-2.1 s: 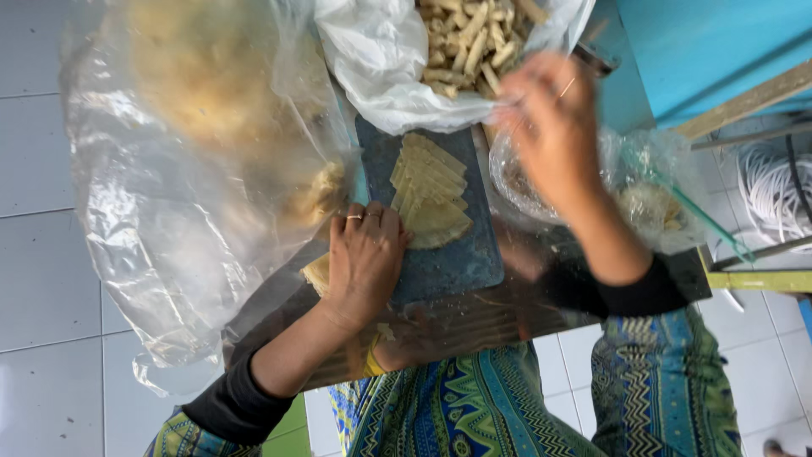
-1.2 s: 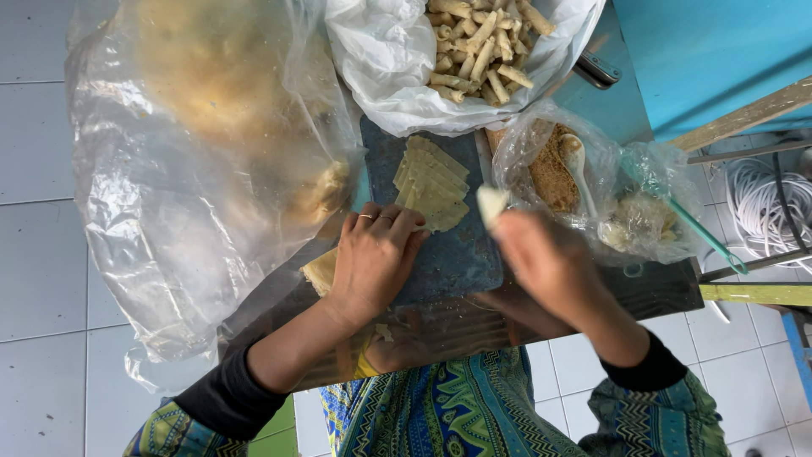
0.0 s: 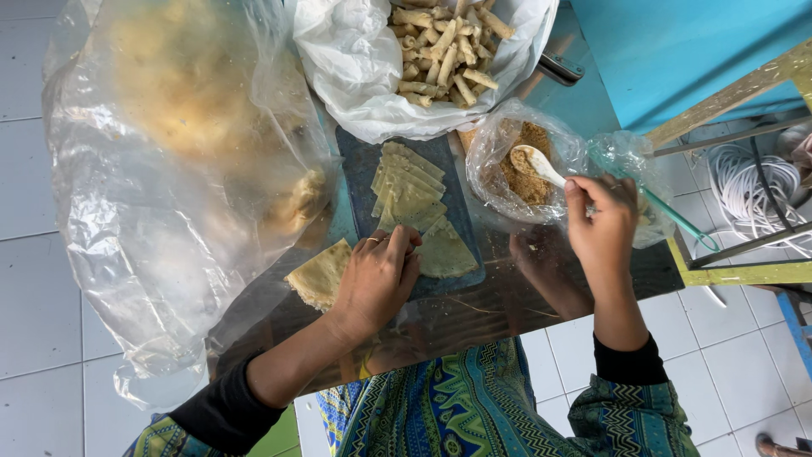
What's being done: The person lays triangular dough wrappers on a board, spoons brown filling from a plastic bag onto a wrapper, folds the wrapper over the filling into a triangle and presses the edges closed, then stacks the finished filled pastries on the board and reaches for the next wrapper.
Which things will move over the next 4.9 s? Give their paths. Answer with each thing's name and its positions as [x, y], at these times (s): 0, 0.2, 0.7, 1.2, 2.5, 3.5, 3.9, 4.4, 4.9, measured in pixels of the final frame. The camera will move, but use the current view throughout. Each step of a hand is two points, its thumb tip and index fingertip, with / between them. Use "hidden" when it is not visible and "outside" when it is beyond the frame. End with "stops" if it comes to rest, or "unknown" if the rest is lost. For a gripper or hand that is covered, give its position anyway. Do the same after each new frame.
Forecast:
white plastic soup spoon: [543, 168] [526, 203] [459, 264] [542, 174] stops
triangular dough wrapper: [445, 251] [445, 251] [447, 254] [446, 261] [436, 258] [435, 262] [426, 246] [449, 233] hidden
left hand: [416, 256]/[412, 244] [421, 264]/[414, 246] [419, 266]/[414, 240] [419, 279]/[423, 249] [425, 280]/[424, 271] [425, 270]/[407, 256] [414, 247]/[407, 219] [398, 240]/[389, 216] [393, 233]/[391, 225]
right hand: [568, 185]/[569, 180] [556, 220]/[553, 211] [480, 289]/[491, 270] [538, 222]/[557, 207] [455, 274]/[451, 263] [451, 270]/[454, 257] [453, 282]/[439, 228] [465, 230]/[459, 209] [418, 251]/[416, 229]

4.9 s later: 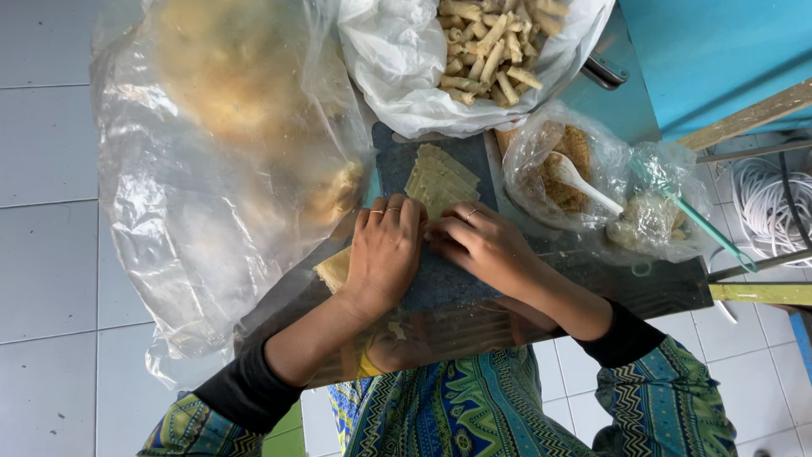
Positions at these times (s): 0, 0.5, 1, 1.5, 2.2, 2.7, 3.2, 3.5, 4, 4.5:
white plastic soup spoon: [579, 182] [579, 182] [579, 182] [560, 176] [577, 177] [475, 256] [468, 256] [476, 255] [593, 171] [586, 185]
triangular dough wrapper: [439, 209] [431, 212] [462, 252] [462, 257] [462, 257] [463, 261] stops
left hand: [415, 227]/[414, 219] [410, 208]/[406, 197] [432, 234]/[423, 220] [440, 250]/[427, 244] [437, 264]/[429, 244] [434, 259]/[432, 241] [440, 258]/[434, 246] [442, 260]/[436, 245] [429, 270]/[437, 246] [432, 293]/[439, 267]
right hand: [439, 248]/[440, 226] [447, 225]/[448, 217] [486, 264]/[486, 244] [575, 188]/[580, 184] [591, 189]/[592, 188] [494, 271]/[498, 256] [493, 276]/[496, 260] [500, 262]/[500, 254] [619, 194]/[631, 184] [472, 279]/[486, 272]

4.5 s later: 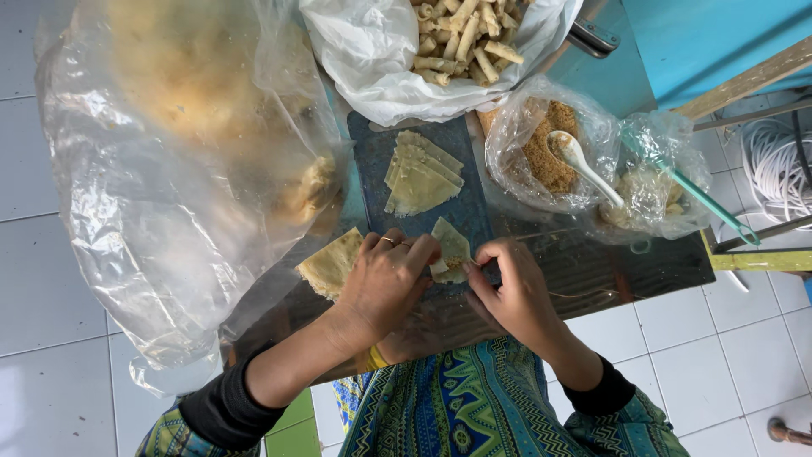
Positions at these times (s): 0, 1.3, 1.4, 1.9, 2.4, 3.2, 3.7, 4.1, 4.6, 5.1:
triangular dough wrapper: [449, 251] [443, 242] [444, 242] [442, 236] [440, 227] [504, 27] hidden hidden hidden hidden
triangular dough wrapper: hidden hidden [424, 186] [424, 186] [424, 186] [424, 186] [421, 176] [423, 170] [419, 179] [418, 181]
left hand: [426, 283]/[431, 257] [435, 255]/[421, 249] [435, 253]/[426, 243] [428, 241]/[420, 231] [435, 230]/[424, 225] [402, 211]/[391, 187] [399, 193]/[392, 179] [403, 205]/[394, 177] [408, 215]/[406, 190] [413, 224]/[417, 194]
right hand: [467, 267]/[480, 259] [460, 250]/[464, 237] [471, 257]/[454, 247] [454, 240]/[464, 225] [457, 229]/[457, 219] [515, 47]/[521, 27] [430, 197]/[432, 187] [441, 176]/[440, 173] [433, 191]/[432, 185] [436, 188]/[431, 185]

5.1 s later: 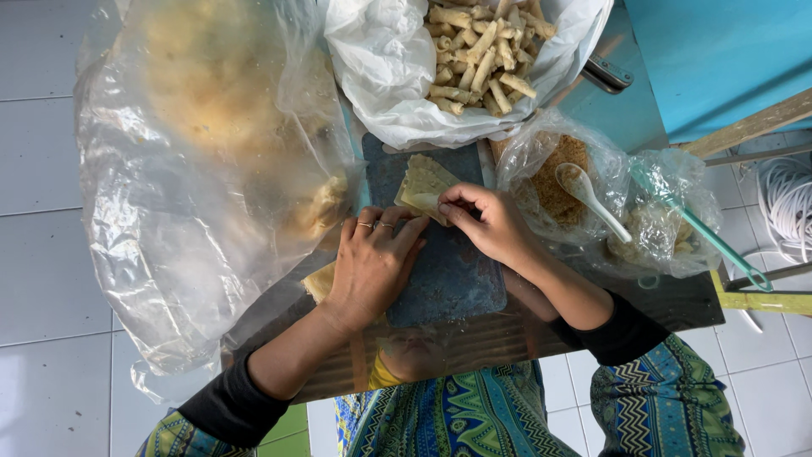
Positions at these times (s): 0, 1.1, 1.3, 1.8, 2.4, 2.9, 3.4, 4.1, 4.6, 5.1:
white plastic soup spoon: [587, 196] [587, 196] [587, 196] [587, 196] [574, 190] [564, 186] [559, 191] [470, 276] [463, 269] [480, 268]
triangular dough wrapper: [428, 202] [487, 169] [460, 252] [462, 272] [459, 273] [452, 272] stops
left hand: [420, 243]/[425, 215] [418, 240]/[415, 212] [419, 237]/[410, 213] [447, 294]/[424, 271] [439, 280]/[428, 262] [432, 279]/[429, 249] [428, 277]/[428, 246] [426, 278]/[434, 246] [419, 272]/[428, 243] [421, 271]/[430, 243]
right hand: [445, 210]/[440, 206] [506, 168]/[503, 161] [462, 305]/[467, 266] [552, 226]/[555, 217] [577, 209]/[586, 188] [574, 205]/[574, 186] [567, 207]/[569, 188] [497, 287]/[491, 269] [493, 286]/[487, 271] [504, 280]/[502, 263]

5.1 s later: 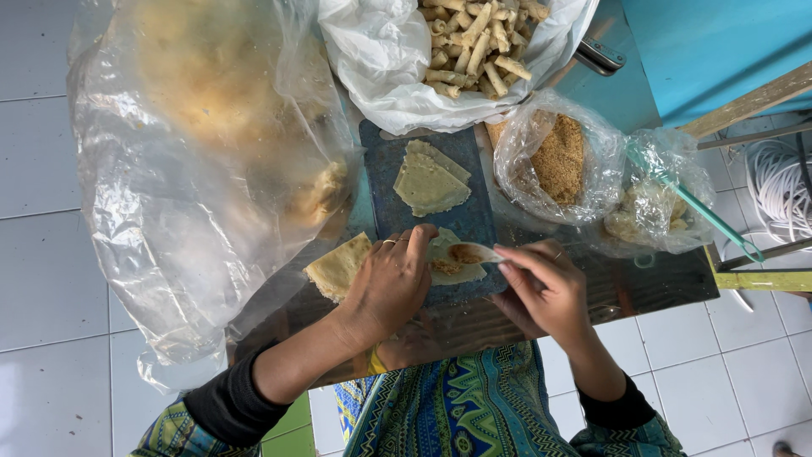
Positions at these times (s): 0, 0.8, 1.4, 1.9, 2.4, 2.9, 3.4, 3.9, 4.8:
white plastic soup spoon: [480, 254] [586, 176] stops
triangular dough wrapper: [452, 260] [449, 259] [447, 253] [446, 253] [445, 252] [442, 245] [443, 238] [442, 221] hidden
left hand: [421, 259]/[429, 231] [423, 282]/[431, 270] [425, 265]/[428, 261] [432, 280]/[427, 271] [434, 257]/[426, 254] [433, 250]/[421, 244] [437, 238]/[422, 236] [414, 217]/[406, 189] [399, 219]/[404, 169]
right hand: [503, 265]/[501, 248] [468, 281]/[482, 271] [453, 277]/[455, 263] [458, 278]/[459, 264] [462, 262]/[460, 253] [458, 252]/[462, 243] [457, 238]/[457, 230] [467, 229]/[444, 203] [438, 198]/[438, 188]

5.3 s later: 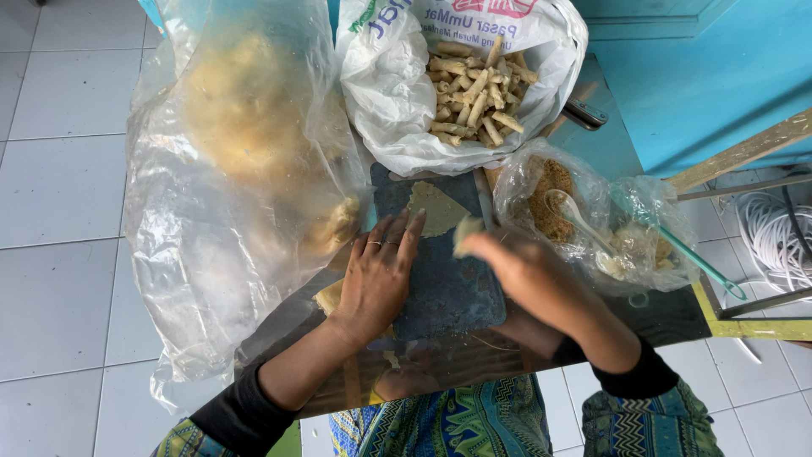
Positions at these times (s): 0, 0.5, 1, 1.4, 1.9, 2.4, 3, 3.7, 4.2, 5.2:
white plastic soup spoon: [575, 217] [575, 217] [575, 217] [575, 217] [566, 202] [549, 213] [511, 248] [455, 286] [579, 198] [570, 203]
triangular dough wrapper: [467, 236] [454, 275] [454, 275] [454, 275] [454, 275] [454, 275] [454, 275] [445, 278] [450, 281] [444, 278]
left hand: [401, 255]/[416, 210] [432, 276]/[414, 261] [439, 276]/[423, 259] [433, 272]/[419, 264] [431, 271]/[421, 262] [427, 277]/[424, 258] [427, 295]/[423, 264] [415, 279]/[421, 255] [421, 285]/[428, 260] [419, 301]/[431, 289]
right hand: [480, 245]/[464, 245] [537, 125]/[545, 103] [543, 106]/[569, 106] [561, 156]/[582, 165] [580, 218]/[586, 211] [564, 216]/[561, 211] [533, 257]/[529, 249] [472, 332]/[478, 291] [601, 213]/[602, 204] [462, 308]/[459, 289]

